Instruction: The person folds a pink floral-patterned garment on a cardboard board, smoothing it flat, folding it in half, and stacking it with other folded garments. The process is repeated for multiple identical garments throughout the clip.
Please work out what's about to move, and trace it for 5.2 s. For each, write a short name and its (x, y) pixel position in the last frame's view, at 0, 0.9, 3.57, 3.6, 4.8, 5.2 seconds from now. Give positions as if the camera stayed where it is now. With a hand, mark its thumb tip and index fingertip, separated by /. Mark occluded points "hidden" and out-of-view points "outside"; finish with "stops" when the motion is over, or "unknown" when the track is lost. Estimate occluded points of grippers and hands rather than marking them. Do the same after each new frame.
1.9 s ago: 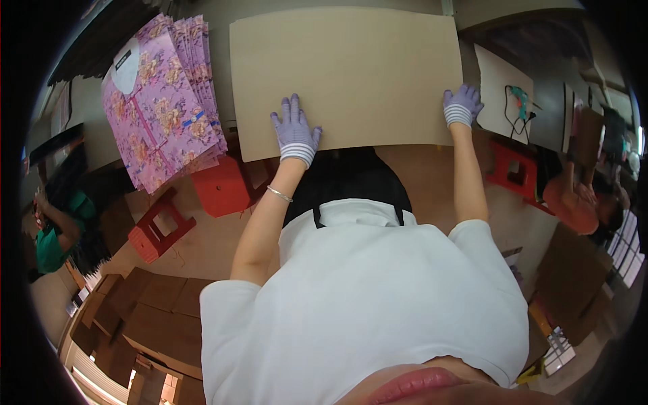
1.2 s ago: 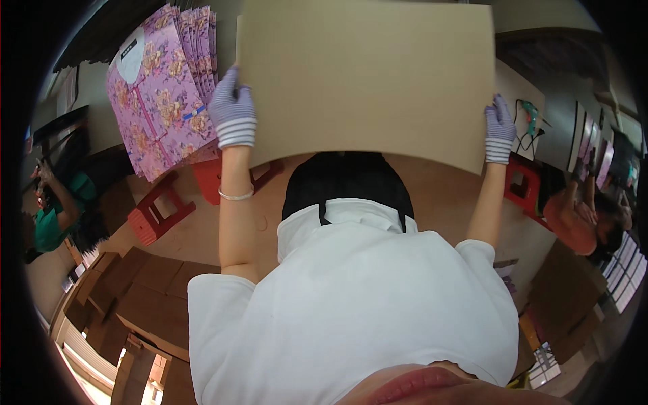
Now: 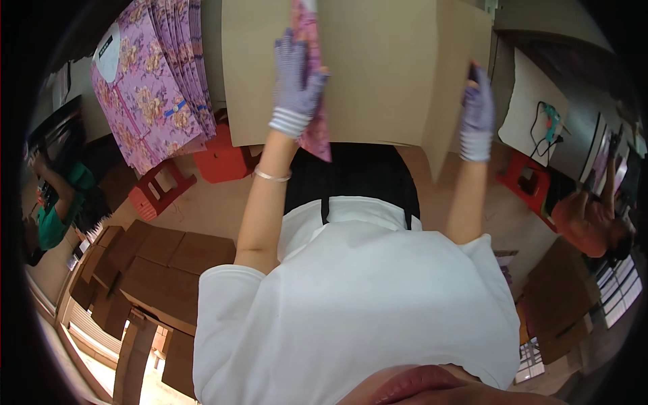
pink floral paper garment with brown backing: (364, 66) (375, 82) (372, 83) (372, 81) (369, 58) (369, 65)
left hand: (325, 68)/(304, 36) (354, 77)/(347, 43) (345, 107)/(346, 71) (345, 105)/(347, 71) (350, 128)/(355, 94) (335, 59)/(334, 30)
right hand: (458, 79)/(465, 61) (360, 97)/(370, 86) (363, 101)/(379, 87) (363, 104)/(379, 89) (363, 118)/(374, 99) (388, 104)/(400, 87)

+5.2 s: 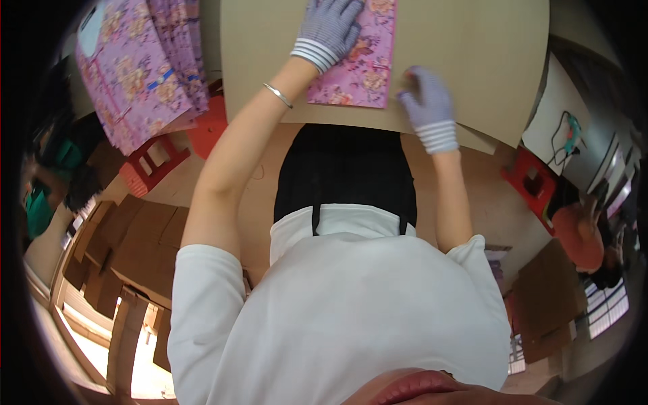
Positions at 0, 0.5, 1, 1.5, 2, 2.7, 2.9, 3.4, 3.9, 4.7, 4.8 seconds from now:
pink floral paper garment with brown backing: (395, 43) (400, 38) (397, 41) (399, 23) (398, 19) (398, 18) (397, 18) (398, 19) (395, 19) (391, 16) (397, 15)
left hand: (354, 31)/outside (358, 32)/(359, 2) (359, 33)/(361, 2) (368, 45)/(394, 19) (369, 45)/(389, 21) (370, 45)/(384, 22) (369, 45)/(383, 22) (369, 45)/(384, 23) (370, 44)/(389, 19) (363, 53)/(384, 31) (363, 51)/(386, 30)
right hand: (412, 89)/(428, 72) (495, 34)/(495, 16) (428, 30)/(445, 11) (419, 29)/(433, 10) (418, 24)/(433, 7) (416, 18)/(431, 5) (415, 17)/(431, 4) (414, 16)/outside (412, 16)/(426, 1) outside outside

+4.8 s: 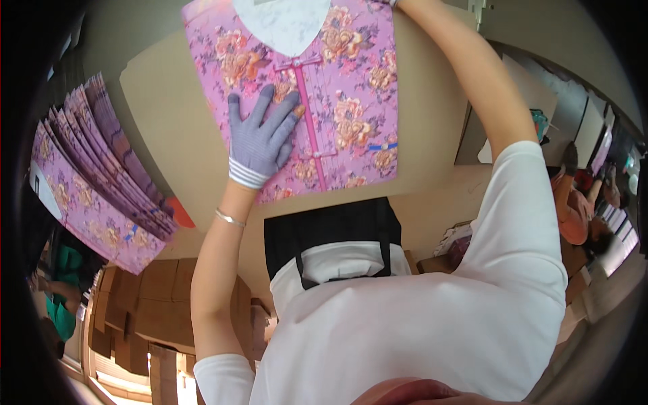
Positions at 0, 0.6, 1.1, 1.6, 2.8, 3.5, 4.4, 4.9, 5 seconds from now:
pink floral paper garment with brown backing: (303, 89) (305, 98) (308, 112) (311, 116) (321, 126) (321, 101) (88, 198) (87, 209) (87, 209)
pink floral paper garment with brown backing: (177, 122) (177, 122) (177, 122) (177, 122) (177, 122) (177, 122) (177, 122) (302, 101) (311, 110)
left hand: (284, 136)/(299, 107) (282, 121)/(300, 96) (287, 159)/(304, 135) (293, 166)/(308, 141) (284, 94)/(293, 48) (252, 182)/(235, 167) (105, 233)/(94, 233) (268, 172)/(239, 151) (234, 165)/(204, 152)
right hand: outside (340, 208)/(332, 193) (383, 103)/(377, 104) (370, 8)/outside (342, 69)/(323, 43) (391, 163)/(395, 152) (432, 103)/(441, 91) (469, 136)/(483, 124) (505, 164)/(510, 151)

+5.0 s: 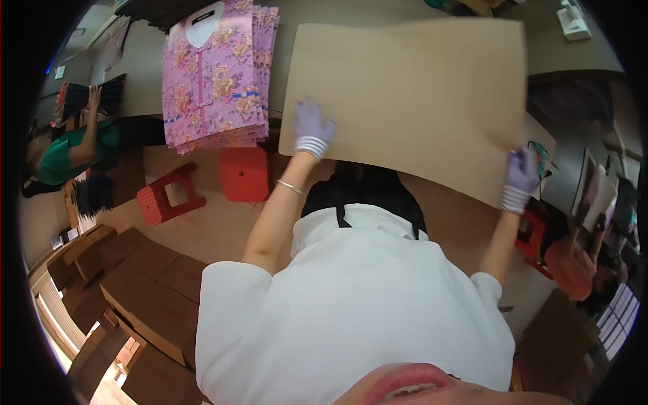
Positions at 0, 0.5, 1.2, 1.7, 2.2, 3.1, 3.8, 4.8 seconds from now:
pink floral paper garment with brown backing: (405, 98) (407, 108) (403, 105) (403, 103) (398, 114) (406, 125) stops
left hand: (334, 124)/(317, 106) (302, 80)/(295, 74) (346, 87)/(338, 69) (386, 103)/(373, 75) (315, 75)/(311, 62) (384, 141)/(391, 115) (383, 143)/(389, 119) (382, 144)/(389, 119)
right hand: (515, 154)/(519, 149) (505, 151)/(513, 140) (478, 108)/(474, 102) (438, 105)/(449, 91) (495, 123)/(506, 110) (402, 131)/(407, 125) stops

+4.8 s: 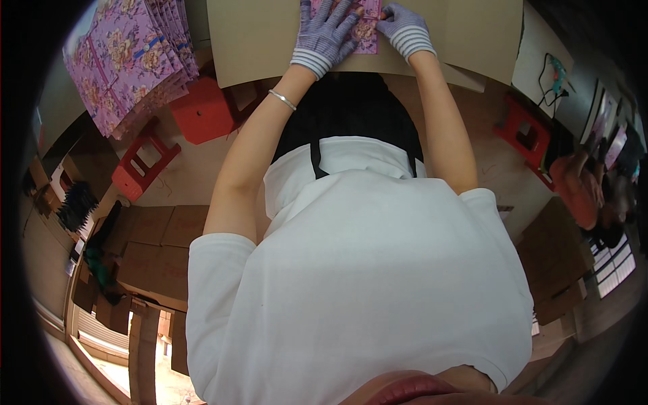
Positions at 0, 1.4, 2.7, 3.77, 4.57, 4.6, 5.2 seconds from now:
pink floral paper garment with brown backing: (382, 18) (383, 1) outside outside outside stops
left hand: (351, 43)/(356, 12) (353, 47)/(364, 18) (356, 13)/outside outside outside outside outside
right hand: (381, 23)/(385, 17) (381, 48)/(397, 34) (382, 48)/(396, 38) outside outside outside (392, 15)/outside

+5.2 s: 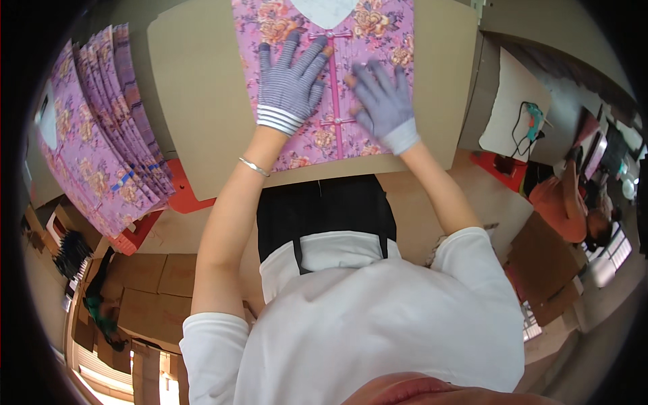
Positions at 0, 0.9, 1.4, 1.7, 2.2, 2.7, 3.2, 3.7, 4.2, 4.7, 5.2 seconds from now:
pink floral paper garment with brown backing: (333, 66) (329, 73) (339, 68) (325, 59) (97, 123) (75, 156) stops
pink floral paper garment with brown backing: (200, 99) (200, 99) (200, 99) (200, 99) (200, 99) (319, 64) (351, 79) (339, 102) (337, 85) (330, 79) (334, 93)
left hand: (317, 78)/(330, 47) (314, 79)/(327, 50) (283, 175)/(288, 169) (263, 130)/(256, 119) (94, 201)/(86, 197) (251, 149)/(241, 127) (226, 123)/(197, 107) (195, 141)/(177, 112) (308, 118)/(297, 83) (329, 92)/(307, 58) (192, 120)/(176, 92)
right hand: (354, 104)/(352, 73) (362, 118)/(353, 89) (415, 147)/(415, 134) (394, 109)/(391, 107) (244, 171)/(231, 150) (450, 88)/(466, 85) (508, 154)/(512, 145) (483, 128)/(500, 106) (372, 99)/(375, 82) (354, 71)/(362, 47) (465, 122)/(473, 104)

